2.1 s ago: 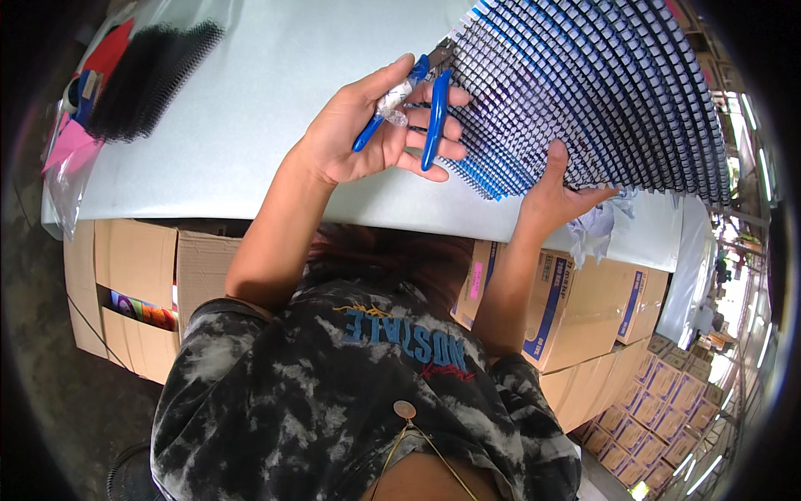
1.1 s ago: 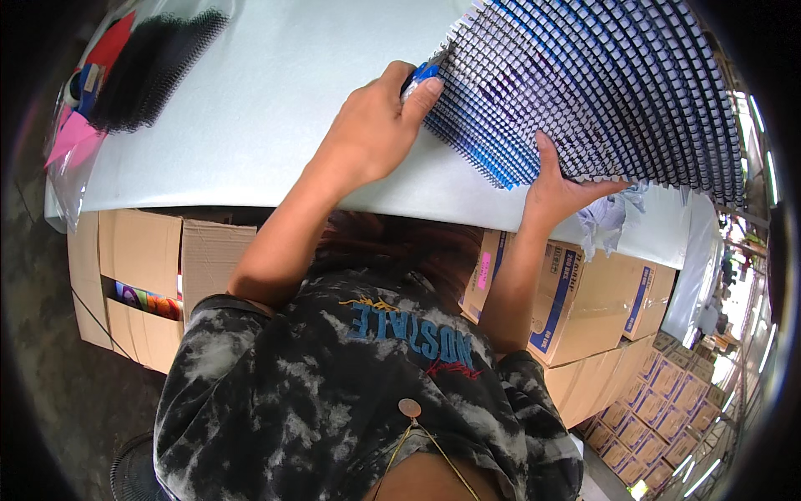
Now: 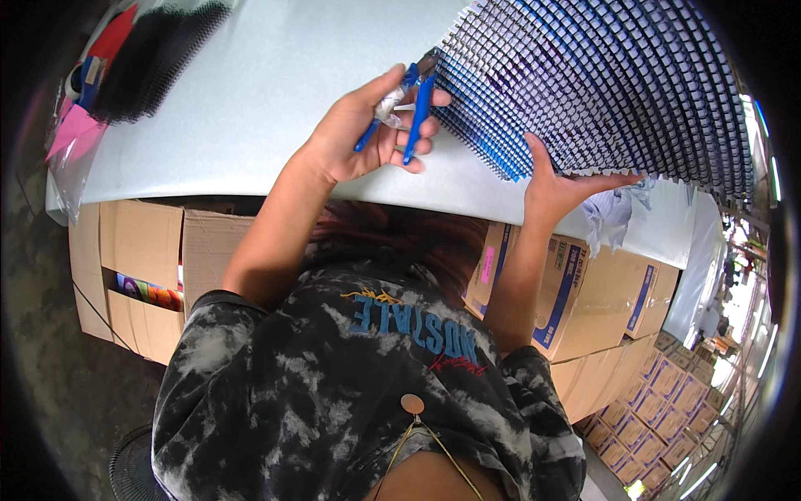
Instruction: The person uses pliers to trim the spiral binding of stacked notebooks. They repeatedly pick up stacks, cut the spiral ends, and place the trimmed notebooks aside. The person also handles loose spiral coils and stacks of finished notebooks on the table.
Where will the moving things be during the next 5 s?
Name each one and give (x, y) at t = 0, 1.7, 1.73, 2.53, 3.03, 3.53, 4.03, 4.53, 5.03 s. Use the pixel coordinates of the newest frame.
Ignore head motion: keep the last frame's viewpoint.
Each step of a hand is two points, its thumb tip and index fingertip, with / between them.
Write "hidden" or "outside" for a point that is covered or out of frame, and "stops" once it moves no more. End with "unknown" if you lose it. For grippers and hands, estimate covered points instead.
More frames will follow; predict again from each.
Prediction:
blue-handled cutting pliers: (408, 100) (400, 110) (399, 113) (406, 115) (399, 120) (391, 120) (404, 98) (404, 104) (394, 132)
left hand: (396, 64)/(450, 103) (392, 83)/(436, 118) (395, 85)/(435, 120) (391, 89)/(433, 122) (387, 92)/(426, 125) (383, 92)/(423, 122) (400, 103)/(400, 124) (395, 105)/(396, 129) (387, 101)/(398, 136)

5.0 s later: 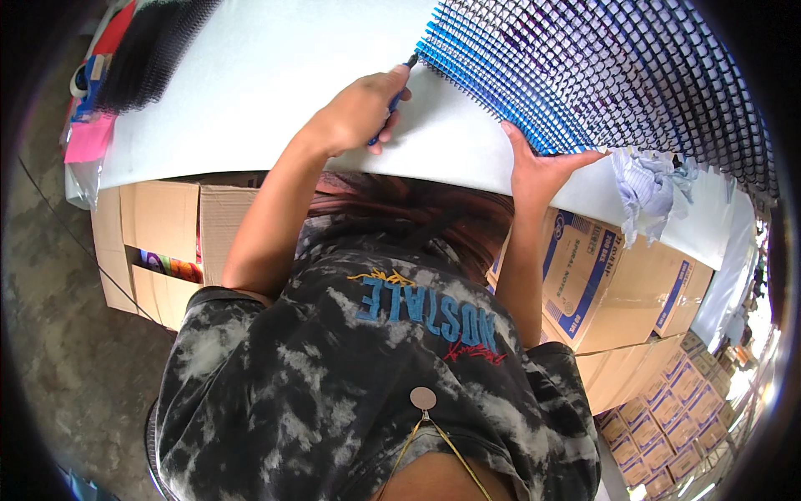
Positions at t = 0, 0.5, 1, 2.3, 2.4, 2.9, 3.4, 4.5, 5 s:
blue-handled cutting pliers: (394, 98) (386, 95) (387, 89) (298, 47) stops
stack of blue and pink spiral notebooks: (588, 73) (588, 73) (588, 73) outside outside outside outside (556, 25) (597, 23)
left hand: (396, 65)/(413, 102) (389, 62)/(412, 101) (387, 57)/(410, 97) (416, 60)/(415, 36) (430, 58)/(418, 32) (471, 28)/(451, 7) outside outside (412, 38)/(454, 43)
right hand: (505, 124)/(609, 141) (503, 126)/(607, 149) (502, 126)/(604, 150) (583, 57)/(576, 40) (586, 53)/(575, 37) (603, 77)/(583, 62) (543, 145)/(541, 117) (600, 115)/(586, 88) (618, 142)/(604, 107)

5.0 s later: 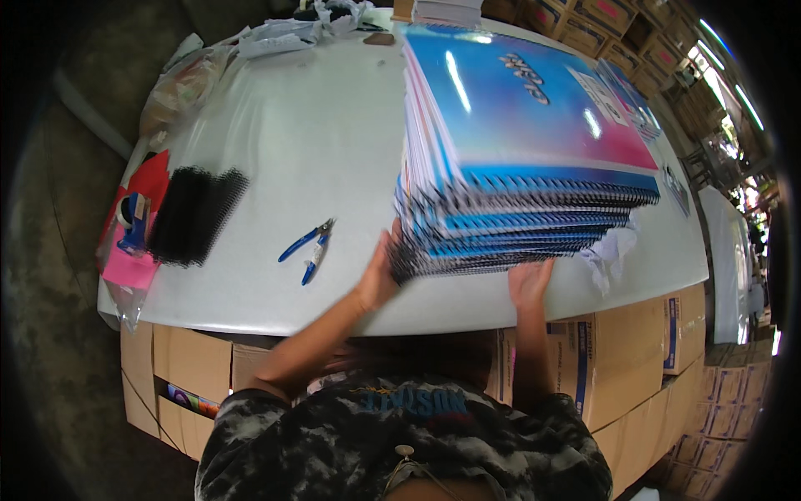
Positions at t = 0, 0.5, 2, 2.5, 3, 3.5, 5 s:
blue-handled cutting pliers: (313, 247) (313, 247) (313, 247) (313, 247) (313, 247) (315, 250) (396, 229)
stack of blue and pink spiral notebooks: (507, 163) (521, 179) (509, 182) (515, 177) (501, 188) (479, 223) (479, 223)
left hand: (383, 232)/(413, 225) (363, 160)/(395, 153) (371, 41)/(399, 50) (380, 23)/(406, 52) (382, 70)/(392, 95) (327, 253)/(312, 246) (385, 197)/(442, 218)
right hand: (551, 249)/(535, 227) (577, 310)/(593, 280) (563, 235)/(652, 248) (555, 233)/(647, 235) (601, 245)/(634, 226) (314, 61)/(366, 46) (402, 177)/(419, 164)

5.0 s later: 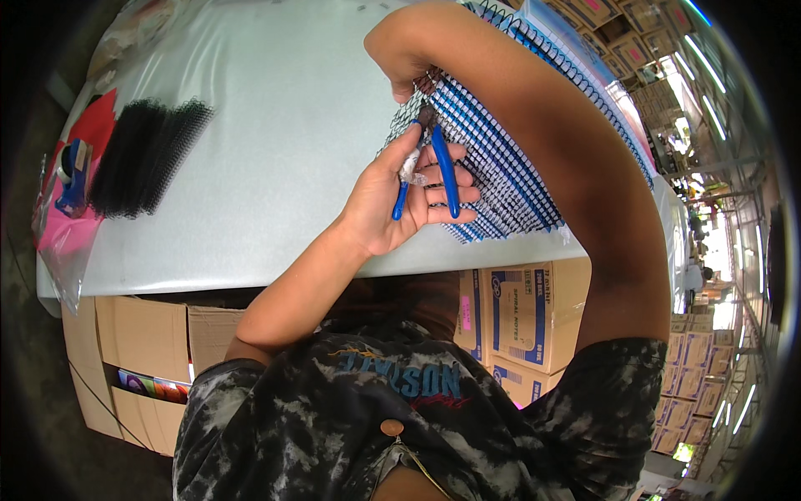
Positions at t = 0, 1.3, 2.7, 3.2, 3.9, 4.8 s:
blue-handled cutting pliers: (425, 155) (448, 156) (437, 136) (452, 134) (461, 129) (489, 124)
bunch of black spiral coil offcuts: (427, 83) (419, 76) (432, 61) (441, 61) (466, 41) hidden
left hand: (406, 124)/(464, 152) (415, 123)/(454, 156) (407, 95)/(458, 138) (420, 90)/(469, 135) (401, 97)/(469, 144) (422, 82)/(491, 136)
right hand: (410, 110)/(425, 101) (426, 77)/(414, 77) (425, 70)/(403, 67) (420, 68)/(411, 68) (457, 70)/(454, 47) (444, 47)/(448, 30)

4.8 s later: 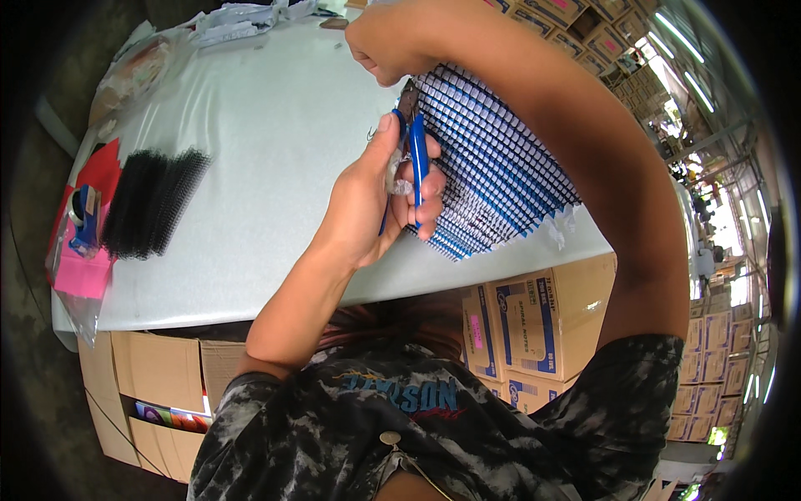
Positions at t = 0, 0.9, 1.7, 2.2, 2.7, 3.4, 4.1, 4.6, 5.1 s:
blue-handled cutting pliers: (408, 144) (424, 143) (423, 131) (440, 121) (339, 234) (400, 164) (417, 148) (400, 140) (399, 147)
bunch of black spiral coil offcuts: hidden hidden (375, 52) (375, 29) (635, 153) hidden hidden hidden hidden
left hand: (371, 117)/(440, 153) (395, 106)/(460, 148) (387, 92)/(458, 134) (390, 84)/(466, 125) (322, 211)/(354, 227) (342, 134)/(440, 158) (392, 108)/(453, 147) (373, 102)/(447, 139) (379, 110)/(441, 145)
right hand: (395, 79)/(398, 61) (384, 57)/(386, 52) (365, 38)/(362, 37) (349, 15)/(333, 7) (656, 129)/(642, 132) (572, 86)/(571, 62) (493, 108)/(503, 83) (491, 109)/(503, 74) (490, 114)/(505, 72)

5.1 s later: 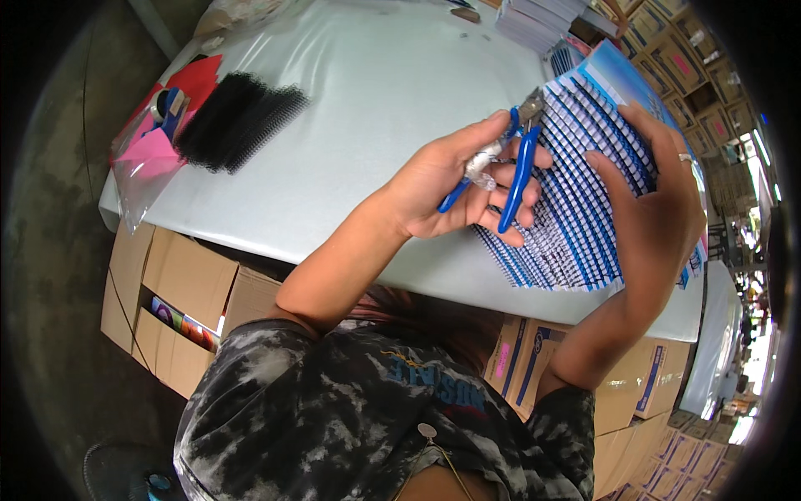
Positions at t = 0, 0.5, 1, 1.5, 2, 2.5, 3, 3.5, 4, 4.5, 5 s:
blue-handled cutting pliers: (507, 153) (494, 155) (503, 137) (489, 160) (490, 163) (491, 163) (477, 167) (466, 168) (474, 169) (486, 156) (474, 185)
left hand: (498, 109)/(547, 167) (471, 112)/(536, 166) (513, 145)/(494, 148) (473, 114)/(530, 167) (482, 123)/(529, 179) (493, 139)/(508, 173) (465, 126)/(520, 175) (455, 130)/(505, 178) (478, 155)/(491, 175) (492, 164)/(486, 175) (476, 166)/(481, 191)
right hand: (603, 154)/(628, 117) (598, 155)/(624, 112) (593, 162)/(625, 113) (593, 163)/(623, 108) (586, 173)/(623, 108) (587, 182)/(621, 115) (579, 180)/(620, 109) (569, 189)/(619, 109) (571, 193)/(617, 107) (570, 196)/(617, 108) (563, 200)/(616, 105)

